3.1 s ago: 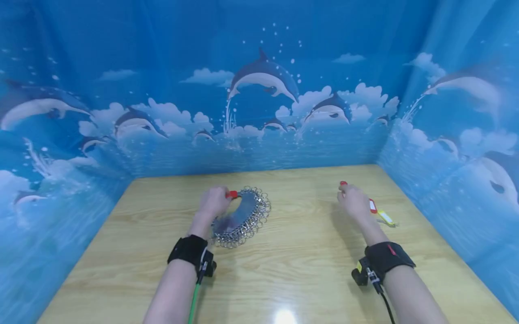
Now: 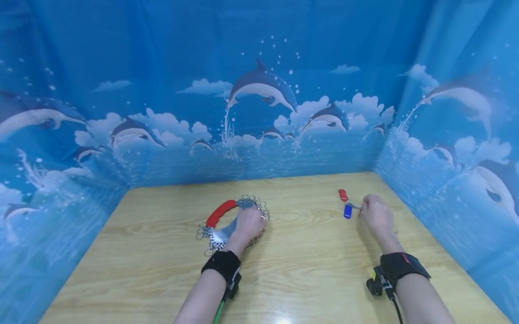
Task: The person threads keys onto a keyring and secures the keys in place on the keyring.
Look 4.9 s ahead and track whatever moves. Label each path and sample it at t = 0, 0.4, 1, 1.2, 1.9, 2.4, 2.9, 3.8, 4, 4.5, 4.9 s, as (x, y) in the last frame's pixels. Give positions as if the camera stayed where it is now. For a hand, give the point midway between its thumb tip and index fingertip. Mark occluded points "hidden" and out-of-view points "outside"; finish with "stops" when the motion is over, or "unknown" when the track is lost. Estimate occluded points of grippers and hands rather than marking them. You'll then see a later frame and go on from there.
key with red tag and white label: hidden hidden (328, 205) (317, 215) (305, 224) (299, 227) (294, 225) (303, 220) (302, 224) (294, 228) (288, 230)
left hand: (261, 222) (257, 219) (252, 219) (252, 220) (250, 219) (254, 219) (250, 223) (250, 220) (249, 220) (251, 222) (255, 221)
right hand: (364, 202) (355, 196) (323, 193) (309, 202) (295, 214) (289, 221) (284, 218) (293, 212) (292, 214) (283, 219) (275, 222)

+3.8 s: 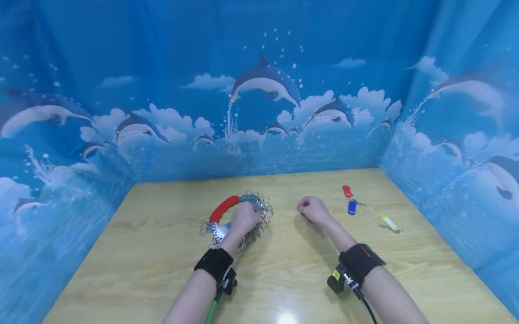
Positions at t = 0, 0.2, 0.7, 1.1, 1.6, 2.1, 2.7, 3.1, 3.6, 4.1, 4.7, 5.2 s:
key with red tag and white label: (306, 217) (305, 221) (297, 224) (290, 226) (288, 226) (284, 231) (286, 228) (289, 228) (289, 226) (285, 227) (277, 229) (267, 225)
left hand: (253, 216) (252, 216) (254, 218) (258, 218) (262, 222) (259, 221) (262, 227) (263, 224) (261, 217) (264, 220) (260, 223) (260, 221)
right hand: (296, 209) (295, 211) (286, 216) (278, 219) (276, 218) (275, 220) (280, 217) (282, 216) (282, 215) (278, 217) (272, 218) (266, 215)

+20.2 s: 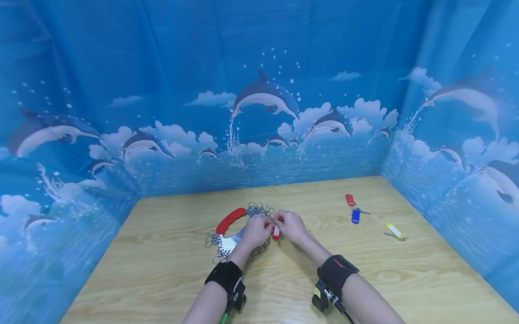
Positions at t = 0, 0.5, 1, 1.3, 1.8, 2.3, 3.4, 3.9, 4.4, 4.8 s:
key with red tag and white label: (277, 231) (277, 230) (284, 230) (286, 234) stops
left hand: (268, 229) (271, 225) (263, 239) (266, 246) (262, 245) (263, 248) (257, 231) (257, 237) (255, 235) (256, 232)
right hand: (274, 222) (275, 220) (280, 221) (281, 224) (282, 227) (282, 228) (294, 221) (310, 218) (341, 214) (372, 215)

